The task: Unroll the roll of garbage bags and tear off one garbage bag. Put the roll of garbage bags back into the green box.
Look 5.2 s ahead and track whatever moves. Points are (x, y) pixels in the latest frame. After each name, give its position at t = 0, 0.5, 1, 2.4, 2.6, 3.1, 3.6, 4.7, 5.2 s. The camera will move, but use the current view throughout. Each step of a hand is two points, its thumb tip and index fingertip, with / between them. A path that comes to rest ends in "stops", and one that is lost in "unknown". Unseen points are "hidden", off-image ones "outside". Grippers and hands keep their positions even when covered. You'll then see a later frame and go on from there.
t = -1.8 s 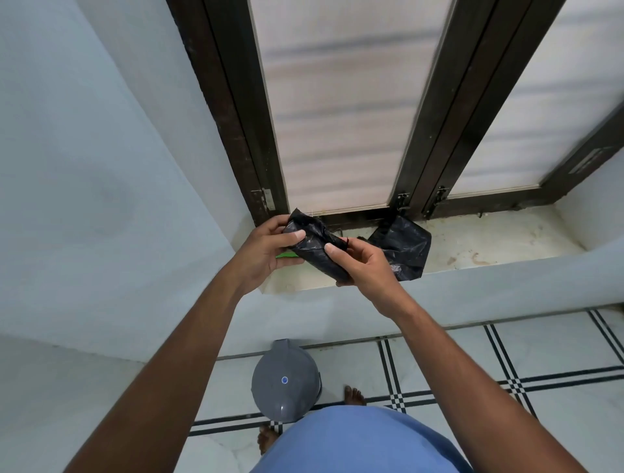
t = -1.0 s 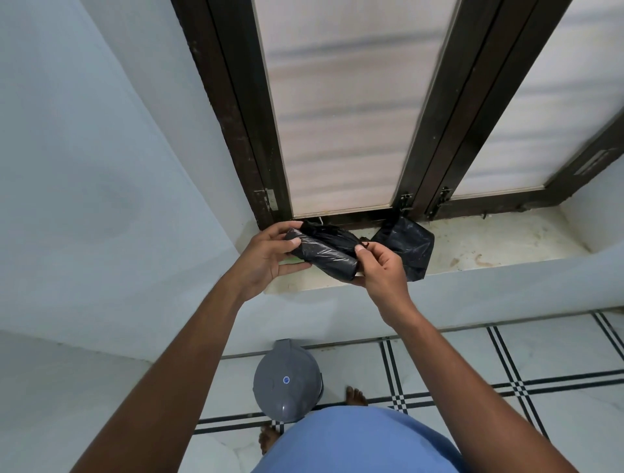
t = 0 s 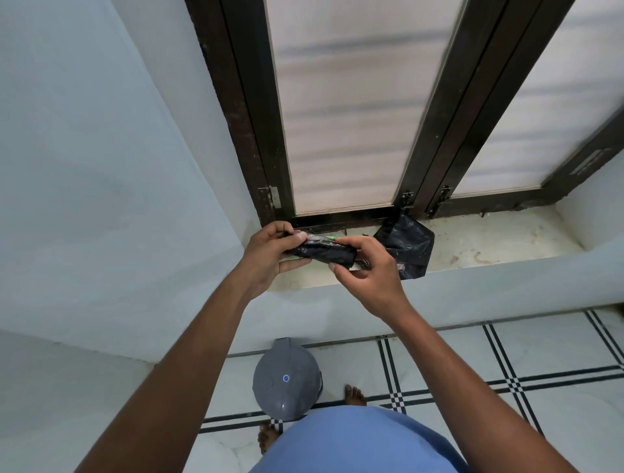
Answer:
roll of black garbage bags: (323, 251) (309, 264) (309, 276) (306, 222) (308, 231) (316, 233) (318, 222) (316, 223) (318, 218)
green cardboard box: (327, 239) (327, 239) (327, 239) (326, 231) (328, 230) (332, 228) (335, 224) (331, 225) (330, 221)
left hand: (306, 237)/(299, 236) (294, 267)/(285, 256) (319, 256)/(319, 267) (312, 224)/(296, 222) (302, 234)/(293, 225) (310, 234)/(315, 208) (314, 230)/(315, 211) (314, 232)/(312, 216) (299, 234)/(309, 222)
right hand: (333, 266)/(338, 242) (330, 259)/(330, 257) (322, 242)/(323, 246) (306, 248)/(310, 229) (307, 250)/(308, 226) (308, 247)/(313, 228) (310, 243)/(316, 228) (311, 241)/(316, 224) (311, 232)/(320, 223)

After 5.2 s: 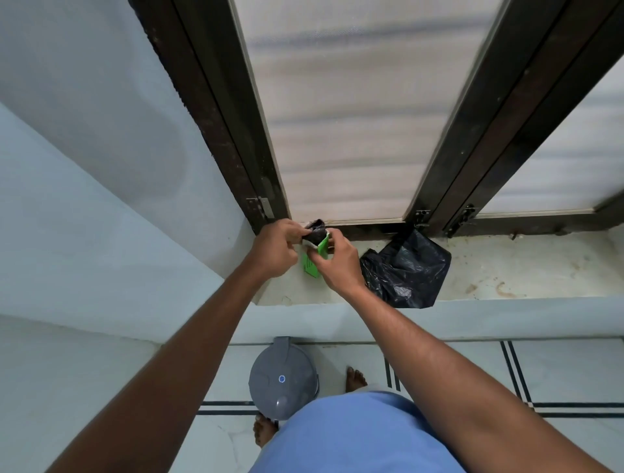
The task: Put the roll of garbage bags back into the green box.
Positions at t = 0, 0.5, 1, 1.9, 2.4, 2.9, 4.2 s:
roll of black garbage bags: (314, 234) (314, 243) (305, 248) hidden hidden hidden hidden
left hand: (291, 251)/(304, 237) (306, 248)/(312, 232) (300, 250)/(307, 236) (302, 247)/(295, 244) (296, 241)/(294, 243) (327, 256)/(305, 242) (325, 256)/(308, 244)
right hand: (306, 249)/(318, 237) (311, 262)/(315, 254) (316, 247)/(313, 238) (311, 247)/(313, 241) (317, 236)/(308, 235) (311, 247)/(311, 232) (314, 246)/(319, 232)

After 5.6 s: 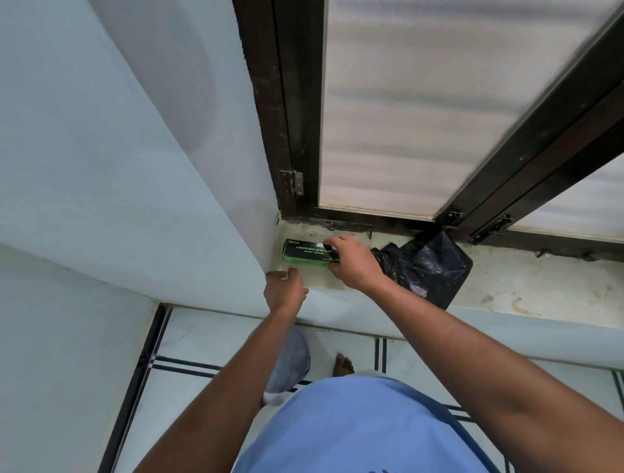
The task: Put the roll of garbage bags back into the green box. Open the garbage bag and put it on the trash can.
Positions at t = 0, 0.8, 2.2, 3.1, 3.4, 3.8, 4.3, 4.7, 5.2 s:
black garbage bag: (426, 270) (458, 286) hidden hidden hidden hidden hidden hidden hidden
left hand: (291, 268)/(291, 274) (374, 279)/(377, 272) (99, 435)/(114, 432) outside outside (147, 454)/outside (135, 439)/(145, 462) outside outside/(125, 460)
right hand: (333, 263)/(325, 241) (391, 290)/(398, 282) (159, 466)/(161, 454) (197, 450)/(171, 467) outside/(211, 433) outside outside outside outside

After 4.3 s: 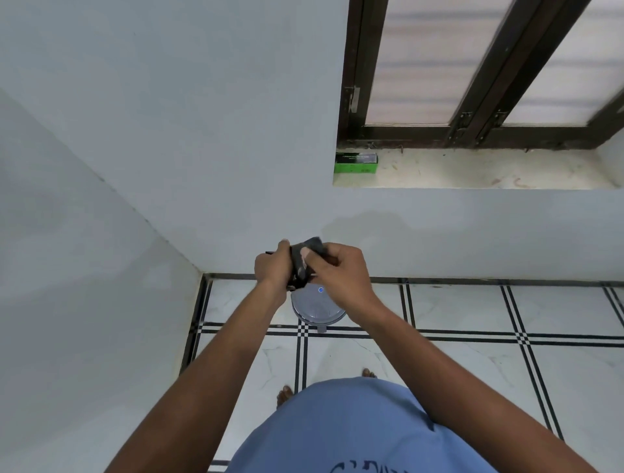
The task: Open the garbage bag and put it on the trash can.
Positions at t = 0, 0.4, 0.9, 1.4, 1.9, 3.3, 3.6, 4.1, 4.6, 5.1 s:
black garbage bag: (302, 262) (331, 250) (348, 292) (330, 259) (330, 258) (329, 255) (323, 259) (316, 266) (314, 272) (304, 276)
left hand: (287, 242)/(294, 260) (329, 262)/(322, 264) (290, 255)/(293, 237) (313, 241)/(313, 249) (301, 247)/(307, 246) (275, 247)/(283, 250) (270, 235)/(283, 238) (247, 254)/(262, 250) (257, 265)/(270, 262) (253, 266)/(265, 269)
right hand: (305, 252)/(303, 260) (321, 231)/(351, 250) (328, 268)/(330, 273) (333, 237)/(343, 249) (365, 233)/(355, 238) (387, 235)/(372, 226) (386, 211)/(357, 234) (388, 214)/(359, 232) (376, 252)/(360, 253) (366, 246)/(351, 259)

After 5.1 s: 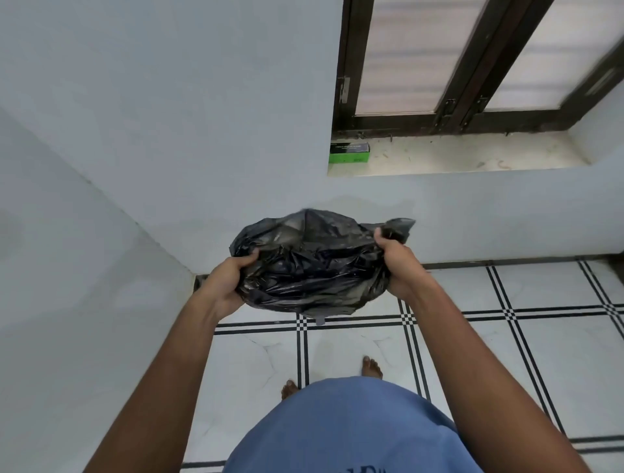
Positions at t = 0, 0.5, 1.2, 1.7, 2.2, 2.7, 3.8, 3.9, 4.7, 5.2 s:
black garbage bag: (313, 262) (301, 270) (310, 274) (347, 230) (352, 201) (357, 246) (337, 284) (335, 287) (317, 289) (317, 282)
left hand: (262, 255)/(273, 258) (243, 253)/(262, 258) (281, 268)/(292, 268) (328, 219)/(331, 227) (315, 178)/(340, 184) (330, 233)/(344, 235) (337, 295)/(326, 280) (336, 297)/(325, 280) (310, 290)/(303, 295) (305, 284)/(301, 287)
right hand: (371, 228)/(356, 243) (341, 258)/(333, 263) (333, 264)/(333, 265) (379, 212)/(362, 224) (398, 167)/(360, 187) (389, 217)/(364, 230) (344, 281)/(334, 283) (343, 284)/(332, 287) (320, 279)/(319, 283) (328, 271)/(334, 276)

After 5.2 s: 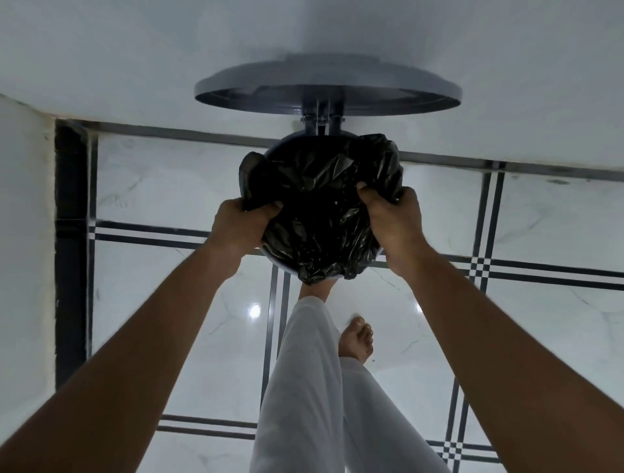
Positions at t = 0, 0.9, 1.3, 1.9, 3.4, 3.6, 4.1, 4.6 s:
black garbage bag: (320, 205) (323, 207) (316, 200) (320, 195) (316, 191) (316, 190) (317, 186) (311, 189)
left hand: (282, 206)/(272, 209) (293, 189)/(282, 196) (258, 166)/(266, 183) (248, 164)/(255, 174) (265, 134)/(265, 139) (266, 138)/(266, 144) (263, 148)/(264, 157) (268, 139)/(270, 154)
right hand: (357, 177)/(369, 188) (370, 199)/(379, 190) (374, 170)/(371, 193) (416, 174)/(417, 186) (402, 138)/(397, 152) (396, 142)/(387, 155) (382, 154)/(382, 162) (365, 135)/(379, 168)

